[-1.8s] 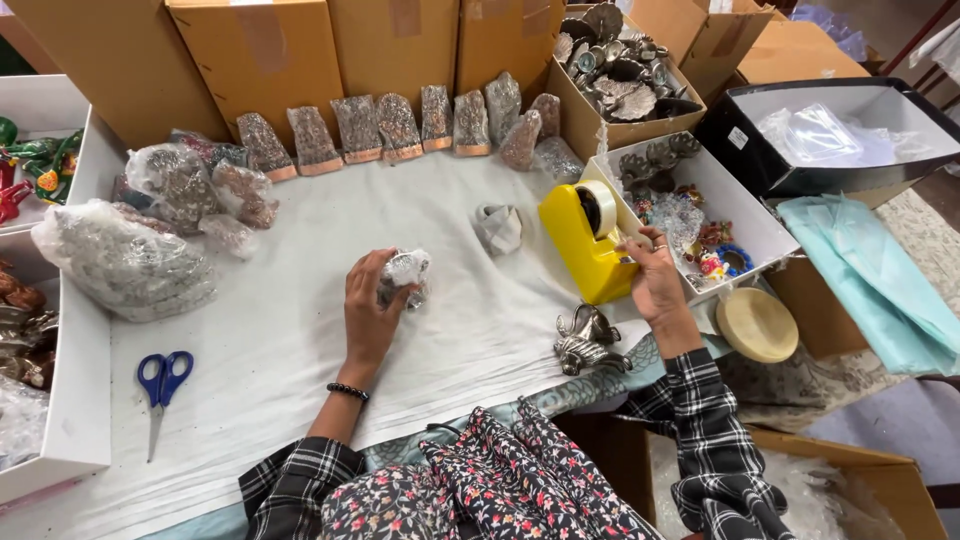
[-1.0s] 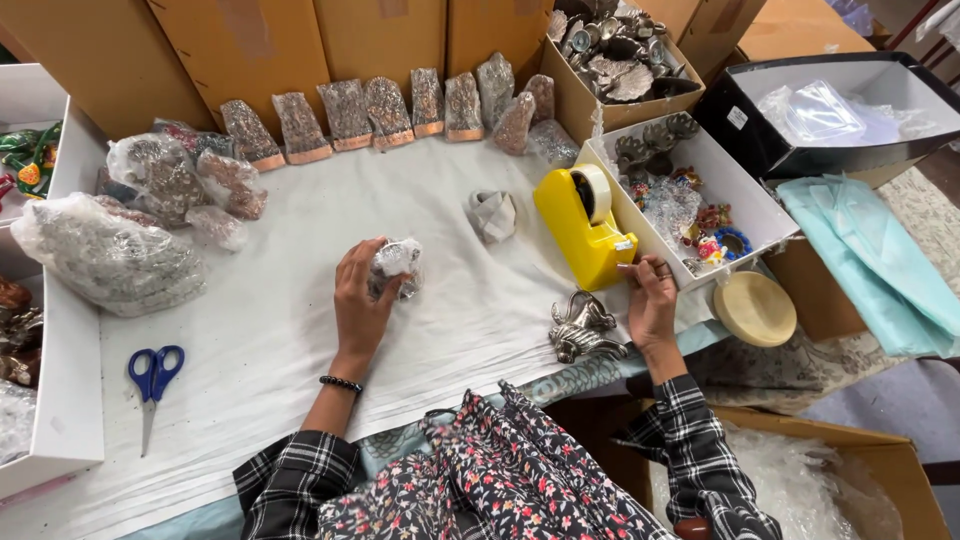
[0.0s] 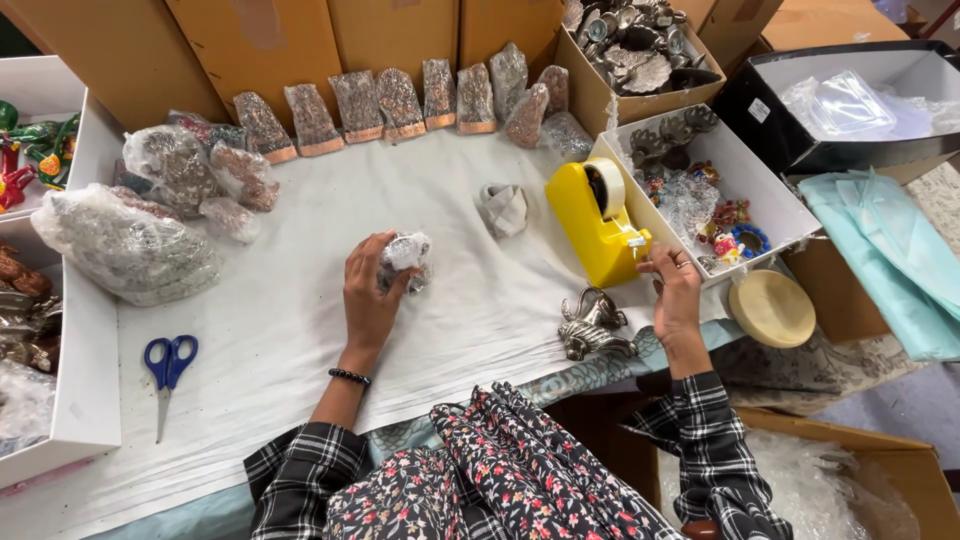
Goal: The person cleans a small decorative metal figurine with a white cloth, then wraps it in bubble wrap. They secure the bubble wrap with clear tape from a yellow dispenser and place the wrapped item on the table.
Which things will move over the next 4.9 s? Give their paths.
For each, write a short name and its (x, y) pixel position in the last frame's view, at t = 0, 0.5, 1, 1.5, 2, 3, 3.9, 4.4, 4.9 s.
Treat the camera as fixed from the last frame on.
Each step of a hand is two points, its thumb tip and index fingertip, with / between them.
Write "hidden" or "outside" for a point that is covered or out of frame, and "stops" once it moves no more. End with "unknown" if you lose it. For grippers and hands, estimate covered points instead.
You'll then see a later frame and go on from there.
left hand: (417, 271)/(390, 234) (416, 273)/(391, 235) (415, 272)/(389, 235) (412, 275)/(383, 237) (407, 275)/(381, 235) (406, 283)/(384, 232) (388, 275)/(355, 228) (395, 259)/(396, 244) (390, 263)/(388, 264)
right hand: (657, 250)/(660, 252) (636, 257)/(657, 254) (632, 265)/(651, 264) (578, 290)/(596, 246) (416, 291)/(413, 262) (419, 263)/(422, 232) (444, 274)/(425, 236) (410, 301)/(421, 214) (437, 286)/(429, 218)

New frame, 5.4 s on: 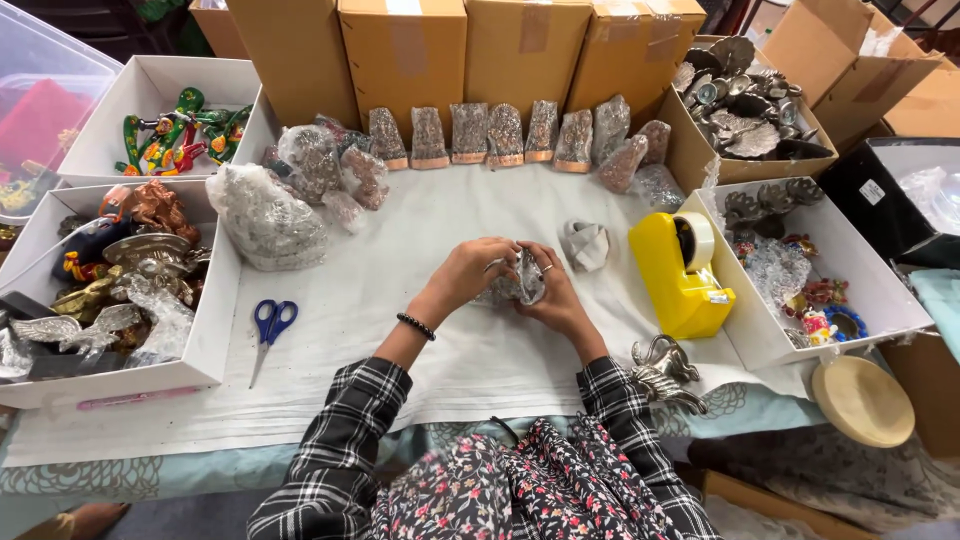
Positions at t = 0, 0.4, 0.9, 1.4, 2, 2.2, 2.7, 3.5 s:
left hand: (510, 272)/(511, 260) (513, 256)/(516, 245) (531, 254)/(524, 255) (529, 252)/(525, 254) (537, 260)/(529, 227) (535, 260)/(528, 252) (535, 258)/(534, 245) (523, 243)/(529, 242)
right hand: (514, 307)/(518, 243) (513, 304)/(522, 240) (569, 299)/(574, 251) (734, 284)/(738, 260) (722, 285)/(734, 270) (744, 292)/(769, 287) (739, 324)/(767, 305) (525, 257)/(539, 229)

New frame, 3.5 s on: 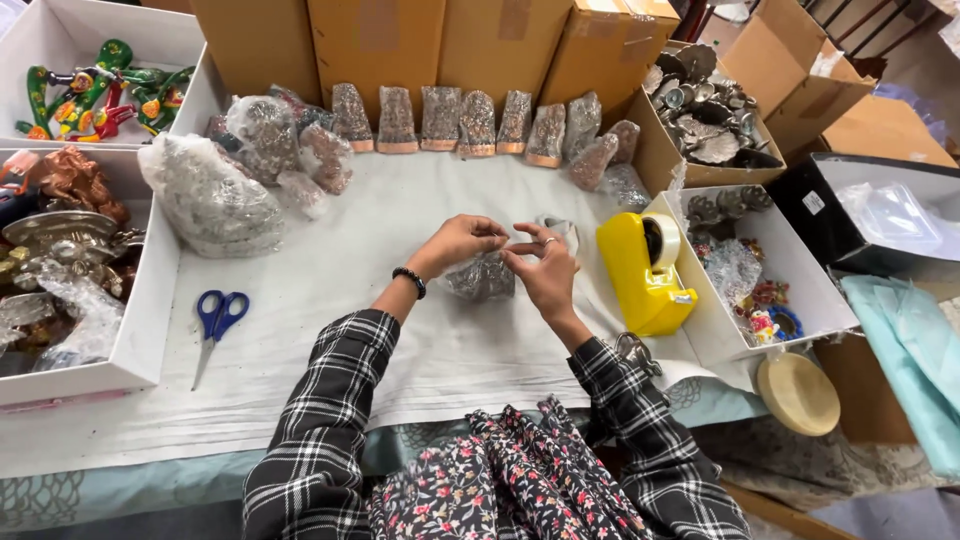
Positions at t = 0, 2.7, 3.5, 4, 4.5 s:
bubble-wrapped metal figurine: (480, 274) (479, 266) (482, 259) (474, 250) (477, 261)
left hand: (499, 239)/(505, 238) (486, 241)/(482, 232) (475, 302)/(482, 234) (452, 271)/(458, 235) (431, 238)/(442, 213)

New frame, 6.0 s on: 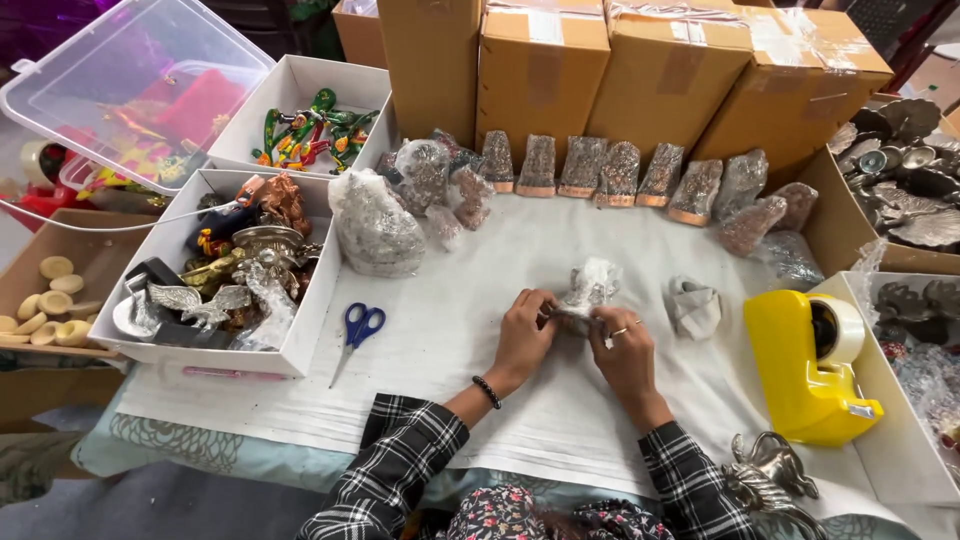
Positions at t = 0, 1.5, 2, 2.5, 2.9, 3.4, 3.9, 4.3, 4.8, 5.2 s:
bubble-wrapped metal figurine: (586, 297) (578, 301) (577, 303) (569, 308) (573, 306) (575, 302) (582, 299) (584, 298) (573, 304) (580, 304)
white cloth: (691, 307) (691, 307) (691, 307) (587, 283) (597, 285) (577, 285) (566, 310) (575, 297) (526, 272) (547, 306)
left hand: (559, 315)/(556, 302) (569, 311)/(559, 275) (569, 307)/(558, 285) (576, 336)/(559, 267) (578, 335)/(563, 268) (573, 335)/(568, 273) (544, 304)/(554, 283) (558, 312)/(574, 299) (529, 293)/(521, 294) (531, 307)/(544, 294)
right hand: (594, 323)/(596, 313) (591, 311)/(603, 290) (637, 301)/(657, 275) (610, 313)/(610, 295) (620, 318)/(621, 289) (582, 325)/(580, 315) (582, 347)/(612, 313) (568, 337)/(597, 280) stops

